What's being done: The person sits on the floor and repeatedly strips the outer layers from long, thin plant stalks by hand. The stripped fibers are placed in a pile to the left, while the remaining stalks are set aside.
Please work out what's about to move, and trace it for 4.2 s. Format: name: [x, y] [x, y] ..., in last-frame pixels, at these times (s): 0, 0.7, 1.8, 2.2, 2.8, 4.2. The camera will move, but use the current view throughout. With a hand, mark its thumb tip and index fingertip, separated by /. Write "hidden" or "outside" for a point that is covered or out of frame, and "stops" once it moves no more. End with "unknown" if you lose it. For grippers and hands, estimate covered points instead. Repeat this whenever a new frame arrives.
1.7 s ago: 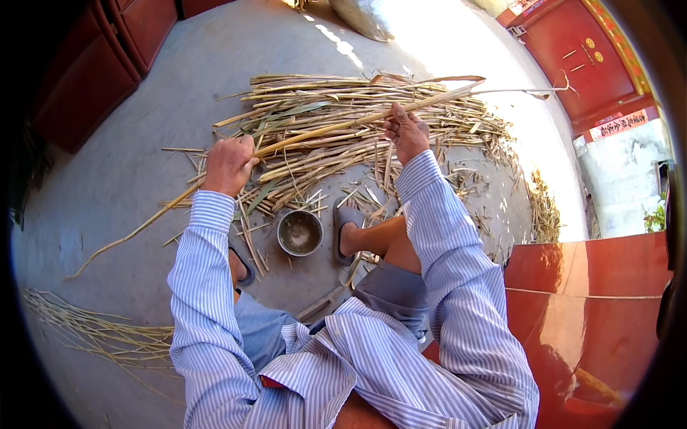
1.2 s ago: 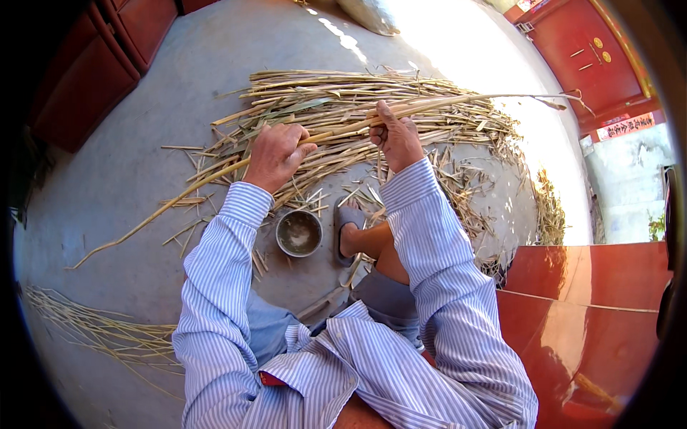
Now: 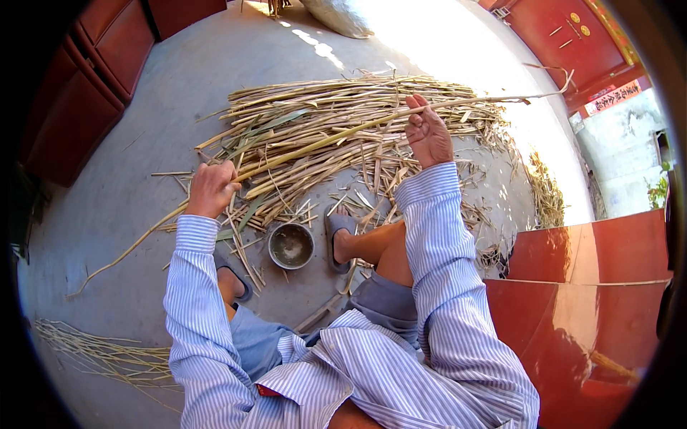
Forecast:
long thin plant stalk: [281, 159] [214, 184] [265, 142] [241, 162] [251, 169] [236, 186]
left hand: [237, 185]/[230, 181] [292, 160]/[275, 153] [267, 147]/[254, 149] [221, 177]/[213, 175] [262, 170]/[253, 170] [265, 173]/[254, 175]
right hand: [429, 107]/[420, 98] [359, 111]/[354, 113] [351, 98]/[346, 105] [426, 104]/[419, 109] [383, 107]/[374, 108] [362, 105]/[356, 112]

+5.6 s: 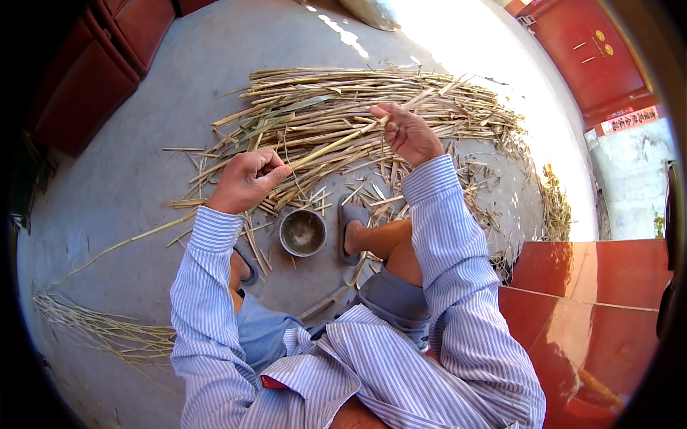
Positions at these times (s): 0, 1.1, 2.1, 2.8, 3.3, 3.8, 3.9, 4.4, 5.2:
long thin plant stalk: [242, 191] [234, 216] [250, 211] [239, 204] [232, 196] [218, 201] [219, 209] [219, 215] [220, 221]
left hand: [290, 170]/[278, 173] [265, 207]/[258, 204] [308, 176]/[297, 176] [298, 169]/[287, 169] [283, 167]/[272, 168] [271, 167]/[261, 169] [270, 174]/[260, 176] [278, 183]/[268, 183] [287, 175]/[278, 177]
right hand: [397, 100]/[385, 107] [433, 105]/[427, 114] [387, 108]/[383, 116] [372, 109]/[366, 114] [362, 123]/[357, 132] [435, 112]/[427, 115] [412, 107]/[401, 102] [397, 100]/[390, 107] [474, 112]/[463, 117]

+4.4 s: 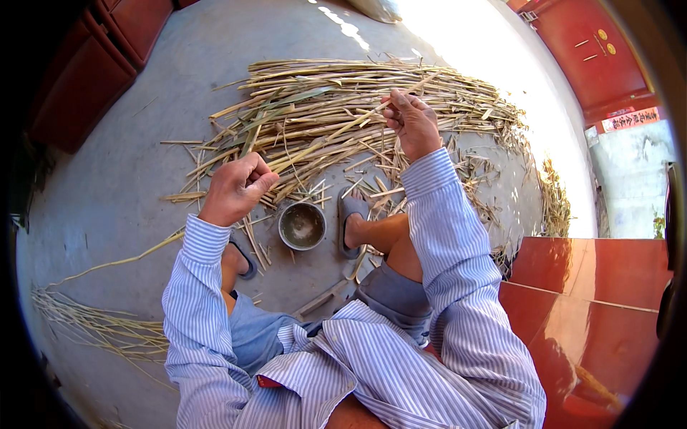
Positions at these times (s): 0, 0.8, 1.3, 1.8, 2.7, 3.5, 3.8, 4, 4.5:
long thin plant stalk: [215, 211] [215, 218] [147, 267] [108, 307] outside outside outside stops
left hand: [276, 176]/[265, 177] [285, 169]/[275, 171] [287, 172]/[277, 170] [230, 182]/[217, 185] [189, 357]/[184, 357] [212, 356]/[210, 358] [220, 361]/[216, 362] [220, 375]/[216, 374] [118, 340]/[107, 344]
right hand: [398, 91]/[390, 98] [475, 105]/[464, 110] [409, 88]/[402, 92] [443, 90]/[436, 91] [393, 94]/[392, 98] [361, 92]/[357, 95] [373, 97]/[370, 100] [358, 108]/[356, 111] [349, 95]/[347, 98]

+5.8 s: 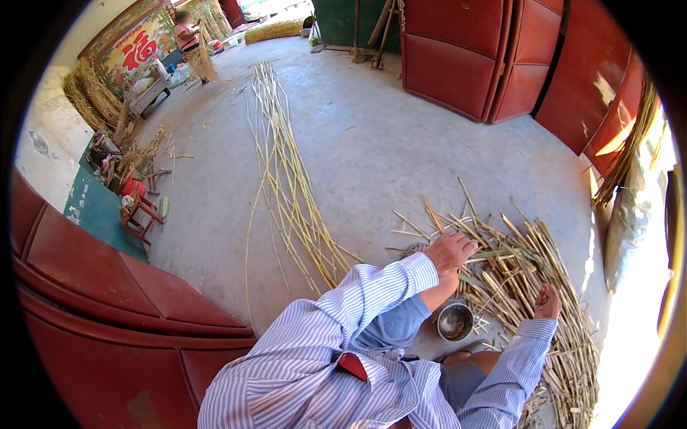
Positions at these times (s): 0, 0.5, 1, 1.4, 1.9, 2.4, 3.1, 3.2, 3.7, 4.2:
left hand: [467, 255]/[474, 244] [467, 258]/[472, 249] [471, 258]/[472, 251] [476, 260]/[475, 253] [472, 259]/[470, 254] [475, 261]/[471, 257] [477, 263]/[473, 257] [476, 264]/[472, 259] [368, 253]/[366, 249] [338, 308]/[326, 315]
right hand: [553, 283]/[549, 284] [553, 284]/[549, 285] [553, 285]/[550, 286] [553, 289]/[549, 290] [547, 285]/[543, 287] [547, 284]/[543, 285] [549, 286]/[546, 285] [549, 287]/[545, 286] [555, 302]/[553, 303] [547, 309]/[545, 311]

